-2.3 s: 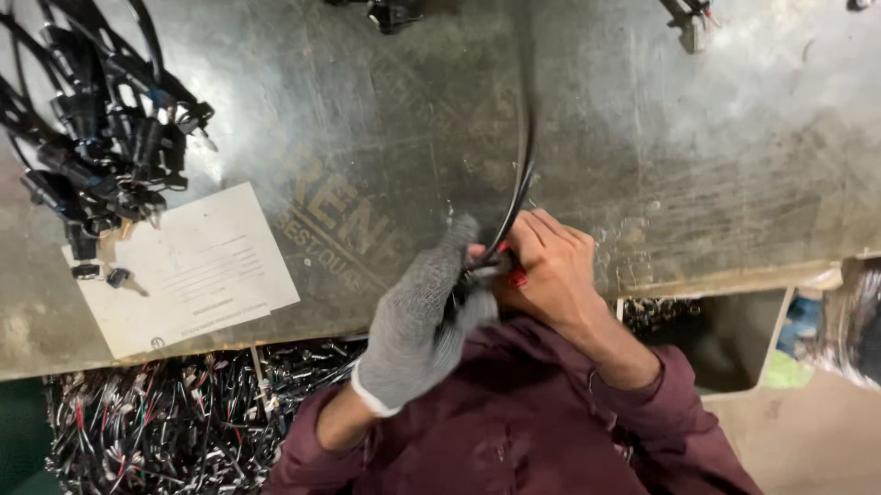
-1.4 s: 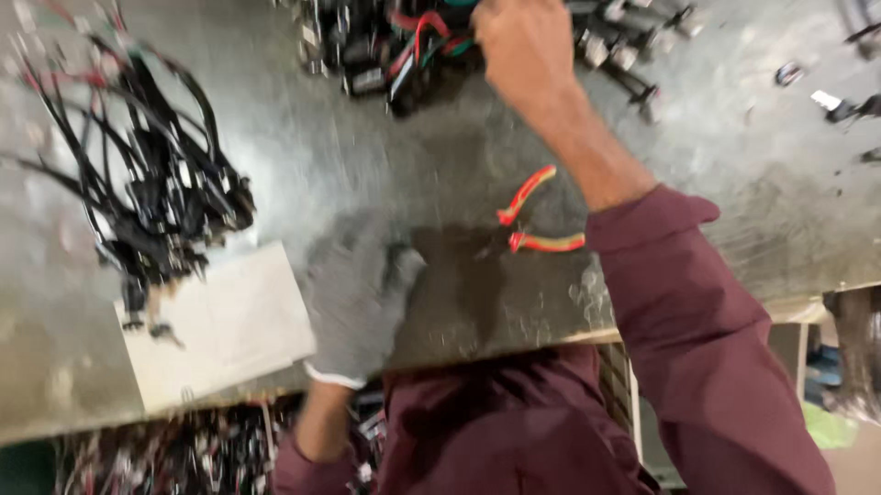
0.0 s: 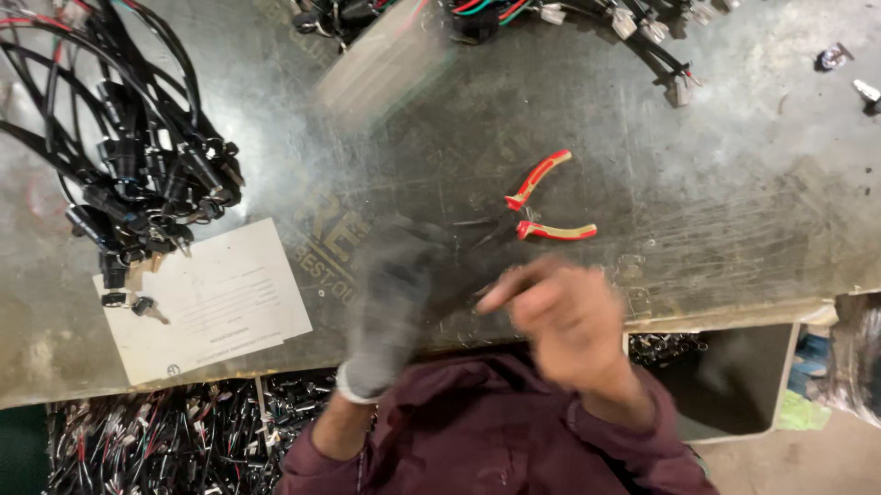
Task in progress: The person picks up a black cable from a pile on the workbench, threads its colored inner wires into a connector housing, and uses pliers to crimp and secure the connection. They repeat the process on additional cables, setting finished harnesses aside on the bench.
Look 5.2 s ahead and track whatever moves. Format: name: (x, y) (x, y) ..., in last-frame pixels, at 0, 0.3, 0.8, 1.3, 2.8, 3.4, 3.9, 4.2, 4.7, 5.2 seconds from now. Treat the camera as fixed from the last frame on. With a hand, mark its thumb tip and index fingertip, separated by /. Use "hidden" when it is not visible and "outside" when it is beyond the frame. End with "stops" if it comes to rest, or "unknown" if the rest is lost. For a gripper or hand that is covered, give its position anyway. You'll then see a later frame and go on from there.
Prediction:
black cable harness with key switch: (434, 206) (387, 246) (371, 228) (368, 228) (505, 243) (599, 206) (383, 291) (373, 305) (371, 253) (366, 260)
left hand: (431, 314)/(411, 253) (372, 280)/(416, 249) (368, 247)/(407, 253) (358, 248)/(398, 256) (506, 274)/(502, 252) (486, 293)/(503, 274) (465, 272)/(453, 247) (473, 299)/(427, 253) (487, 288)/(468, 248) (492, 318)/(499, 277)
right hand: (510, 293)/(503, 297) (441, 296)/(471, 295) (461, 308)/(469, 280) (481, 287)/(476, 289) (511, 207)/(533, 209) (762, 121)/(746, 101) (497, 274)/(497, 242) (497, 287)/(491, 254) (505, 290)/(499, 257) (495, 301)/(478, 283)

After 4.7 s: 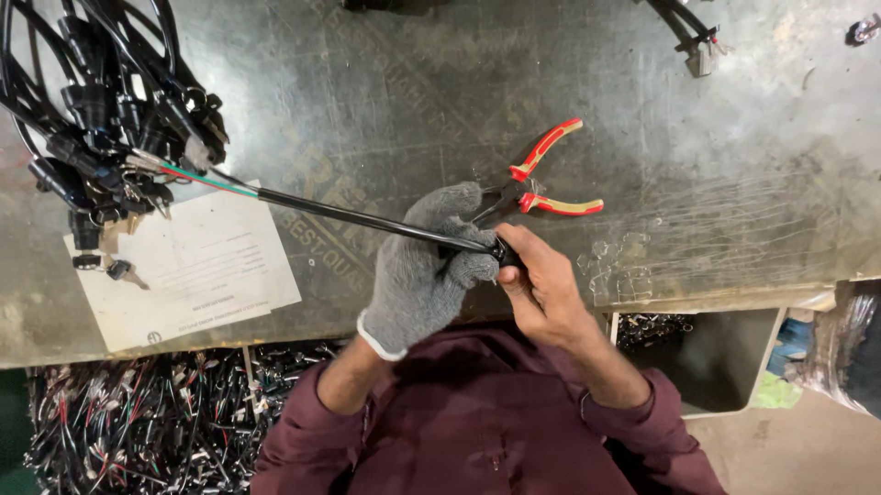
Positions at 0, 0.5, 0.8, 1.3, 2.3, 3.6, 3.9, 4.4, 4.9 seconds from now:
red and yellow long-nose pliers: (529, 188) (529, 188) (529, 188) (529, 188) (496, 258) (511, 279) (507, 276) (505, 216) (526, 194)
black cable harness with key switch: (365, 220) (365, 226) (409, 318) (380, 136) (517, 143) (559, 147) (541, 144) (425, 155) (169, 42)
left hand: (486, 261)/(469, 218) (491, 292)/(500, 250) (475, 347)/(489, 302) (457, 252)/(464, 219) (433, 302)/(427, 255) (449, 294)/(438, 245) (471, 309)/(449, 230) (394, 249)/(371, 211) (415, 192)/(383, 130)
right hand: (504, 264)/(499, 230) (494, 276)/(476, 257) (481, 315)/(451, 299) (479, 250)/(483, 217) (493, 251)/(472, 219) (504, 295)/(516, 267) (474, 277)/(511, 265) (483, 239)/(508, 193) outside

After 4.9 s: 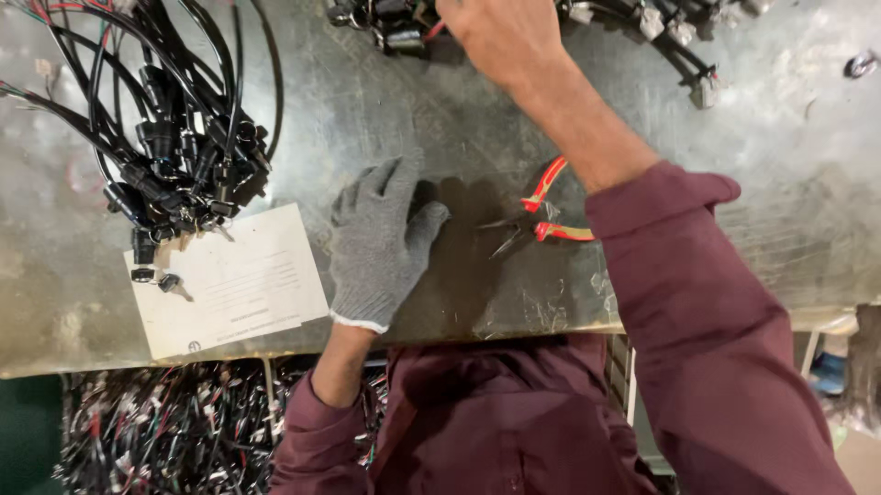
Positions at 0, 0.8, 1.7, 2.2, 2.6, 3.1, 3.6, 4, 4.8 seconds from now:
red and yellow long-nose pliers: (540, 217) (540, 217) (540, 217) (540, 217) (540, 217) (540, 217) (540, 217) (540, 217) (533, 283)
black cable harness with key switch: (447, 25) (450, 325) (602, 344) (412, 242) (358, 282) (385, 200) (399, 303) (310, 273) (326, 231)
left hand: (436, 215)/(408, 159) (482, 309)/(487, 274) (559, 397)/(565, 375) (460, 271)/(462, 242) (481, 296)/(458, 251) (495, 287)/(489, 253) (498, 287)/(474, 260) (444, 293)/(451, 245) (462, 308)/(464, 261)
right hand: (457, 11)/(458, 9) (422, 369)/(401, 377) (773, 369)/(631, 360) (484, 293)/(471, 262) (506, 287)/(497, 258) (512, 292)/(508, 260) (516, 290)/(521, 256) (516, 275)/(537, 201) (546, 274)/(527, 241)

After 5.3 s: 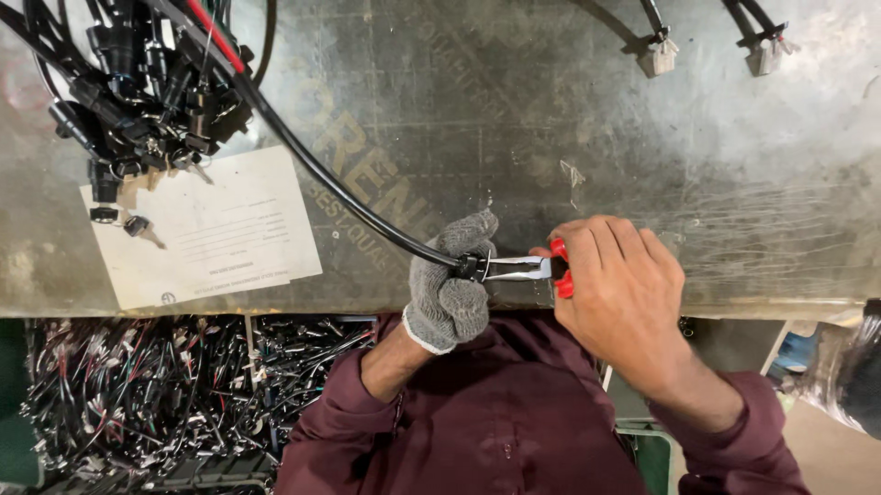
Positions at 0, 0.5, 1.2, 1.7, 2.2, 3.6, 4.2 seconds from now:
red and yellow long-nose pliers: (556, 268) (530, 272) (569, 195) stops
black cable harness with key switch: (324, 176) (360, 155) (357, 268) (356, 288) (366, 271) (383, 221) (390, 187)
left hand: (477, 251)/(479, 211) (472, 255)/(479, 228) (485, 269)/(473, 214) (484, 274)/(481, 258) (498, 276)/(487, 241) (497, 265)/(489, 196) (516, 282)/(524, 234)
right hand: (547, 248)/(564, 237) (524, 269)/(531, 253) (506, 251)/(513, 208) (516, 268)/(509, 232) (511, 268)/(508, 233) (516, 269)/(514, 231) (514, 271)/(490, 252)

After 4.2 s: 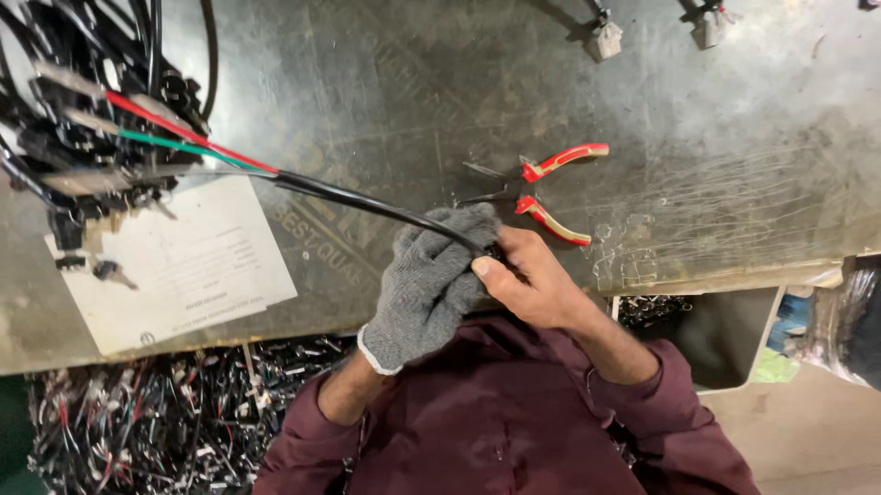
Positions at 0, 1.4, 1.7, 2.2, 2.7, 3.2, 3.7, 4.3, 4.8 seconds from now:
red and yellow long-nose pliers: (531, 188) (580, 206) (498, 255) (505, 255) (509, 266) (507, 272) (519, 276) (519, 178) (519, 178)
black cable harness with key switch: (351, 199) (504, 128) (569, 159) (538, 158) (525, 145) (550, 143) (582, 215) (80, 147) (40, 111)
left hand: (486, 281)/(488, 232) (452, 282)/(468, 250) (454, 303)/(448, 249) (469, 321)/(441, 228) (467, 303)/(443, 242) (465, 295)/(446, 226) (480, 335)/(484, 260) (299, 221)/(192, 181) (452, 228)/(447, 189)
right hand: (488, 269)/(464, 253) (513, 248)/(519, 229) (487, 258)/(492, 237) (489, 259)/(493, 237) (480, 258)/(518, 253) (494, 273)/(512, 252) (486, 281)/(493, 255) (508, 32)/outside (605, 193)/(577, 202)

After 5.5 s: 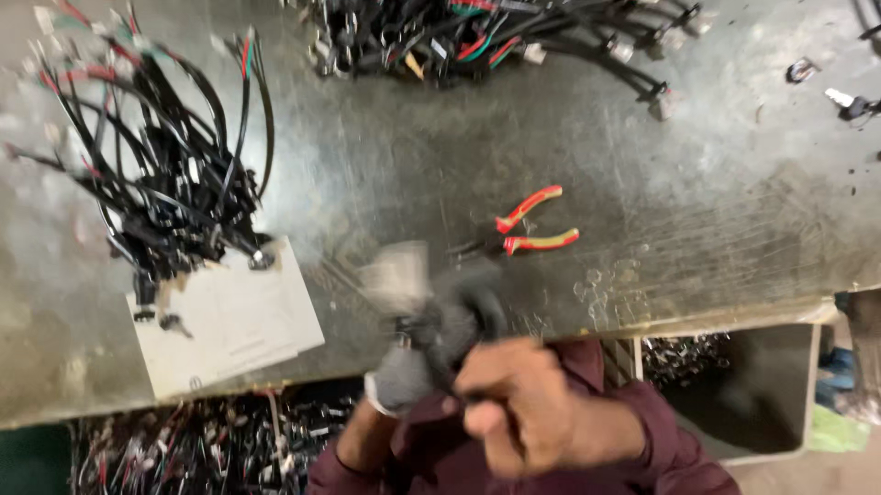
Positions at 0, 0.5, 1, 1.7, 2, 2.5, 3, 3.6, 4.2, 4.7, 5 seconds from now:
red and yellow long-nose pliers: (512, 235) (512, 235) (512, 235) (512, 235) (512, 235) (512, 235) (512, 235) (512, 235) (512, 235) (514, 237) (578, 256)
black cable harness with key switch: (440, 374) (466, 315) (573, 355) (369, 295) (359, 331) (368, 275) (385, 232) (405, 215) (445, 206) (396, 184) (493, 190)
left hand: (447, 304)/(458, 284) (485, 346)/(472, 312) (518, 391)/(518, 377) (457, 301)/(452, 278) (469, 319)/(452, 299) (478, 309)/(456, 263) (480, 308)/(459, 276) (479, 324)/(482, 286) (468, 311)/(478, 301) (421, 289)/(431, 260) (451, 317)/(471, 293)
right hand: (451, 414)/(452, 399) (516, 335)/(507, 311) (811, 250)/(728, 343) (476, 303)/(497, 270) (491, 314)/(478, 282) (497, 307)/(488, 278) (492, 308)/(487, 300) (492, 312)/(463, 293) (485, 324)/(471, 292) (506, 262)/(523, 207) (518, 278)/(517, 260)

